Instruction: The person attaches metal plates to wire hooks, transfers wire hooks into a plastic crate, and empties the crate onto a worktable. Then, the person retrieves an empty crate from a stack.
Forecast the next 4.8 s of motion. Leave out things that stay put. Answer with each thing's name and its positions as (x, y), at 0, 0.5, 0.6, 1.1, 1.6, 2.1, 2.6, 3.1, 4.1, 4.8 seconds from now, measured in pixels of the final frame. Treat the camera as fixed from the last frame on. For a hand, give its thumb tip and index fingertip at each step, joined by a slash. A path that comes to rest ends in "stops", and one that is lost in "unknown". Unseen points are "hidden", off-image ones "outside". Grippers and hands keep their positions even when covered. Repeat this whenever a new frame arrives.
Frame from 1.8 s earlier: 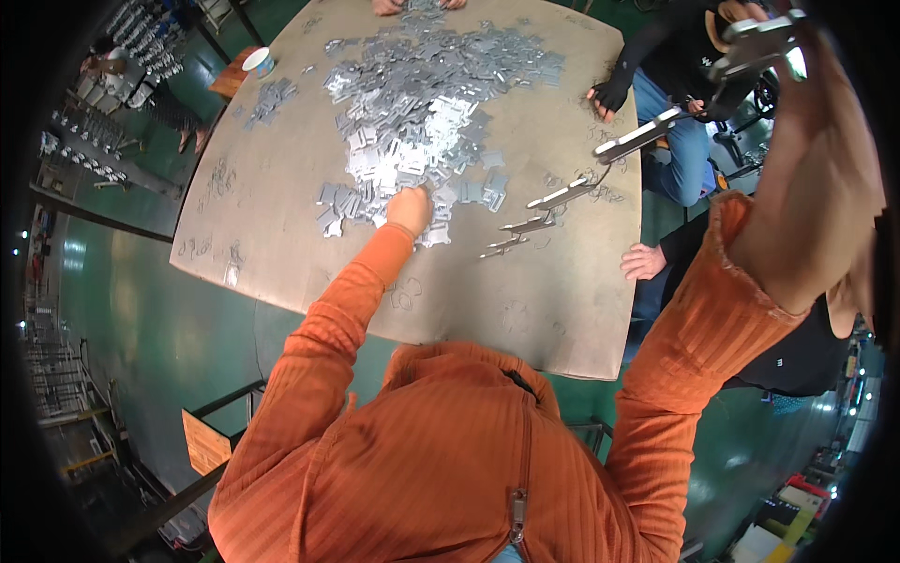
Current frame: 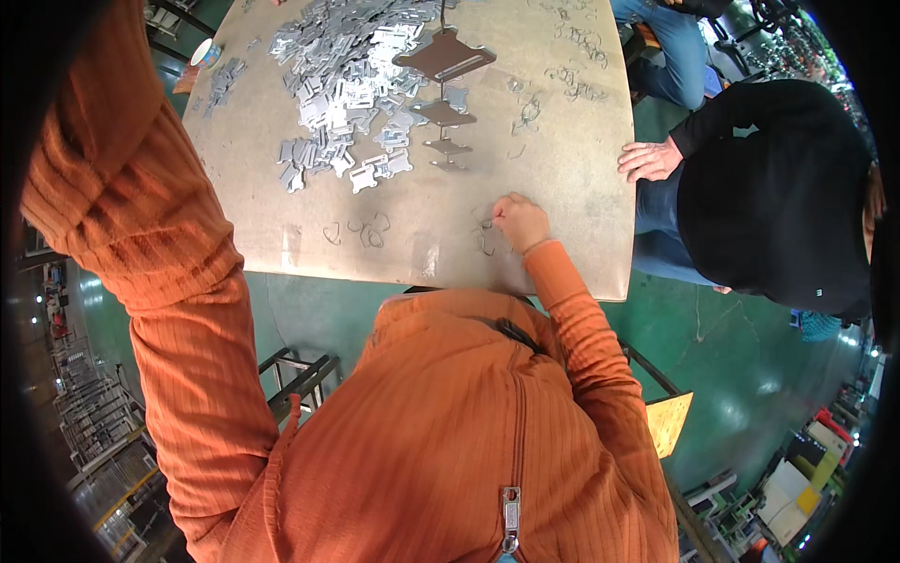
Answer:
chain of metal plates linked by hooks: hidden hidden hidden (726, 485) (618, 512) (602, 523) (598, 532) (614, 550) outside outside
small wire hook: (492, 218) (542, 319) (562, 364) hidden outside outside outside outside hidden hidden
right hand: (497, 218)/(500, 214) (550, 203)/(556, 192) (611, 212)/(620, 205) unknown

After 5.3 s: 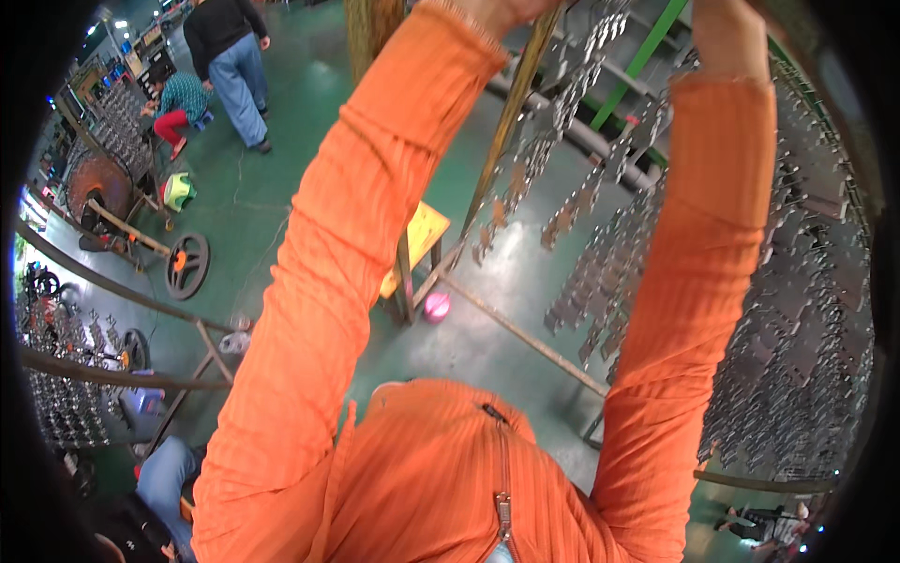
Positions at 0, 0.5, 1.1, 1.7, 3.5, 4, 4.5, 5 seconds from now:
chain of metal plates linked by hooks: (532, 155) (500, 199) (500, 199) hidden hidden hidden hidden hidden
left hand: outside outside (394, 352)/(394, 337) (302, 403)/(303, 399) (245, 45)/(248, 46) (262, 12)/(264, 14) (254, 12)/(255, 13) (228, 11)/(231, 12)
right hand: outside outside (533, 229)/(564, 197) (305, 277)/(308, 276) (303, 65)/(305, 66) (294, 34)/(295, 36) (297, 17)/(297, 17) (264, 20)/(263, 20)

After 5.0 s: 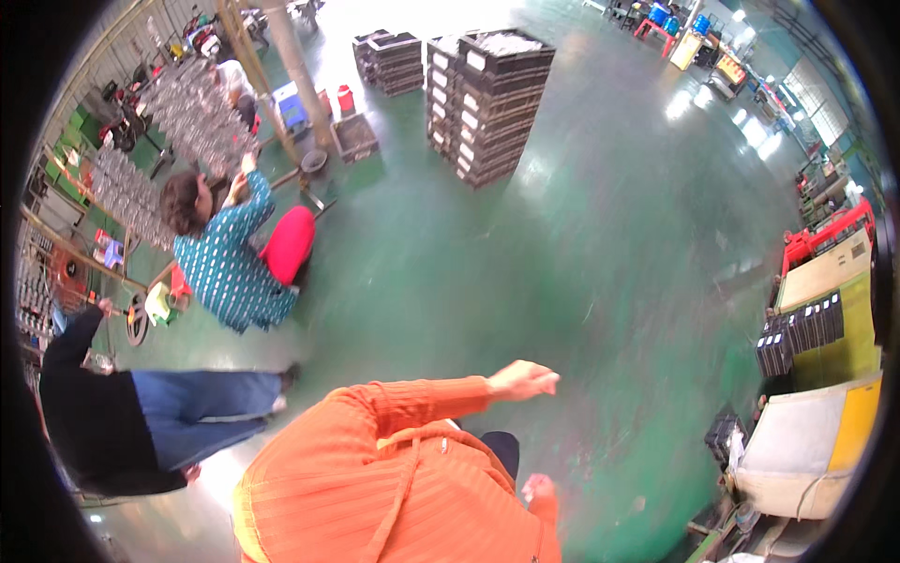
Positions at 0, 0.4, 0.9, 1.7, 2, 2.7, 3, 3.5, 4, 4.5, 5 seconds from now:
left hand: (549, 376)/(542, 389) (629, 225)/(619, 244) (614, 121)/(613, 124) (536, 41)/(537, 43) (514, 10)/(514, 12) (454, 17)/(453, 20) (437, 18)/(437, 20) (423, 24)/(421, 25) (422, 21)/(420, 22) (422, 23)/(422, 24) (426, 26)/(426, 28)
right hand: (534, 475)/(533, 475) (634, 364)/(634, 367) (646, 192)/(645, 191) (589, 31)/(589, 32) (538, 35)/(537, 36) (457, 11)/(457, 12) (421, 16)/(420, 17) (422, 31)/(423, 32) (398, 36)/(398, 38) (375, 41)/(372, 43) (377, 38)/(372, 43)

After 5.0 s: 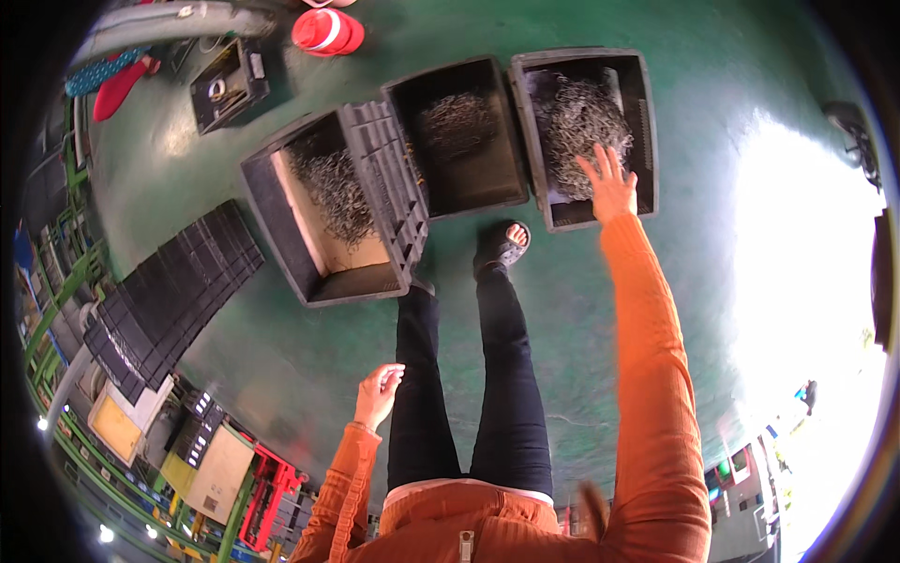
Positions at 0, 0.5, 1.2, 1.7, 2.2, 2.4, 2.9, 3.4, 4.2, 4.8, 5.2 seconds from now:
cardboard-lined black crate of hooks: (329, 205) (329, 205) (330, 209) (253, 317) (261, 341) (273, 334) (284, 269) (306, 223) stops
tangled clump of wire hooks: hidden hidden hidden (380, 179) (380, 179) (380, 179) (380, 179) (380, 179) (371, 209) (336, 208) (336, 208)
left hand: (398, 374)/(401, 368) (381, 388)/(386, 384) (343, 394)/(350, 390) (265, 380)/(268, 366) (293, 387)/(290, 379) (288, 380)/(286, 373) (292, 304)/(287, 297) (303, 251)/(301, 241) (305, 234)/(285, 225) (298, 280)/(285, 267) (325, 322)/(315, 309)
right hand: (605, 188)/(580, 156) (390, 235)/(425, 186) (408, 231)/(410, 208) (339, 331)/(336, 303) (320, 347)/(315, 318) (297, 341)/(303, 316) (379, 197)/(368, 176) (359, 203)/(339, 168) (386, 247)/(369, 238) (369, 220)/(355, 199) (383, 203)/(378, 175)

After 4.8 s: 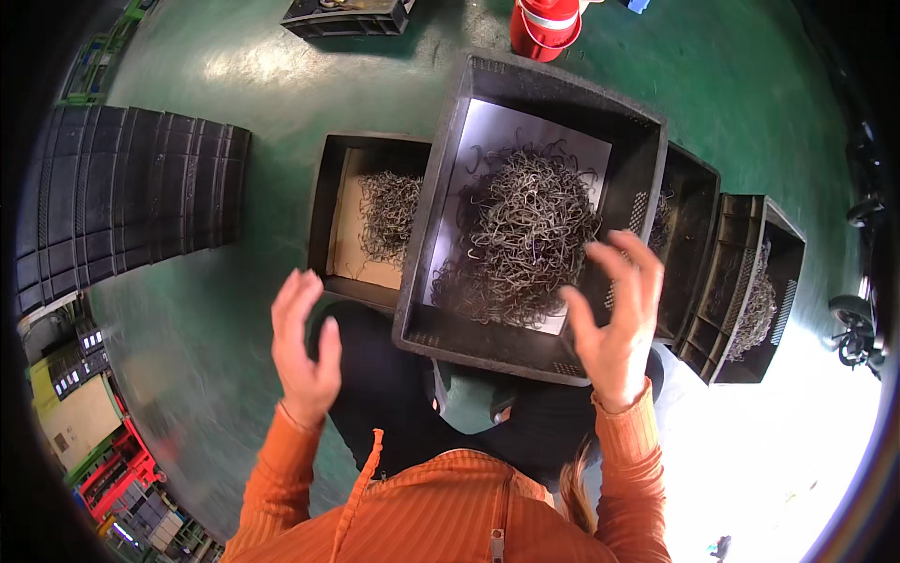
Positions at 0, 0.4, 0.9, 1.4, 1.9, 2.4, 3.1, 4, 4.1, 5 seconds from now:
paper-lined black crate of hooks: (532, 218) (532, 218) (532, 218) (532, 218) (532, 218) (532, 218) (532, 218) (543, 217) (534, 216) (194, 554)
tangled clump of wire hooks: (526, 232) (526, 232) (510, 248) (514, 241) (527, 216) (536, 231) (533, 220) (533, 220) (533, 220) (198, 522)
left hand: (329, 320)/(319, 281) (346, 419)/(336, 388) (376, 495)/(372, 479) (392, 504)/(389, 490) (398, 506)/(393, 493) (399, 510)/(393, 498) (400, 506)/(396, 495) (393, 504)/(391, 492) (390, 500)/(388, 488) outside/(221, 558)
right hand: (576, 290)/(606, 244) (588, 271)/(632, 228) (502, 286)/(510, 252) (541, 256)/(549, 232) (516, 267)/(535, 193) (570, 221)/(592, 186) (597, 254)/(610, 237) (599, 294)/(619, 269) (590, 302)/(597, 274) outside/(269, 553)

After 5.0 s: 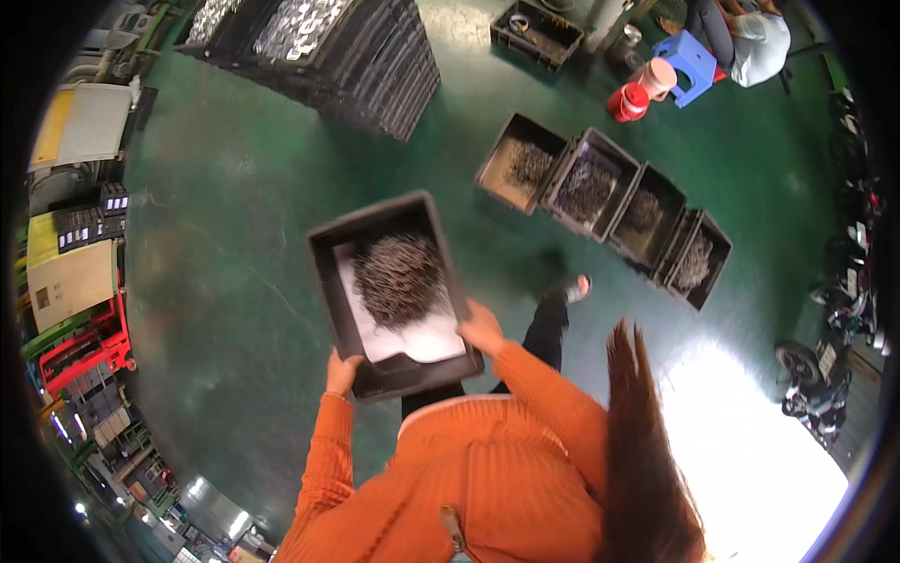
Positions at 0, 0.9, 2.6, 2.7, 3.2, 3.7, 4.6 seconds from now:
paper-lined black crate of hooks: (395, 296) (411, 291) (426, 254) (407, 258) stops
paper-lined black crate of hooks: (591, 184) (591, 184) (586, 212) (575, 233) (495, 254) (480, 253) (476, 244)
tangled clump of wire hooks: (397, 279) (409, 274) (421, 250) (405, 249) stops
left hand: (360, 355)/(354, 342) (389, 348)/(390, 340) (448, 299)/(443, 281) (422, 309)/(422, 290) (418, 307)/(414, 291) (433, 298)/(420, 287) (503, 256)/(502, 243)
right hand: (457, 326)/(465, 298) (522, 286)/(521, 281) (632, 157)/(629, 137) (615, 158)/(606, 142) (474, 214)/(469, 212) (456, 210)/(452, 209) (528, 241)/(531, 231)

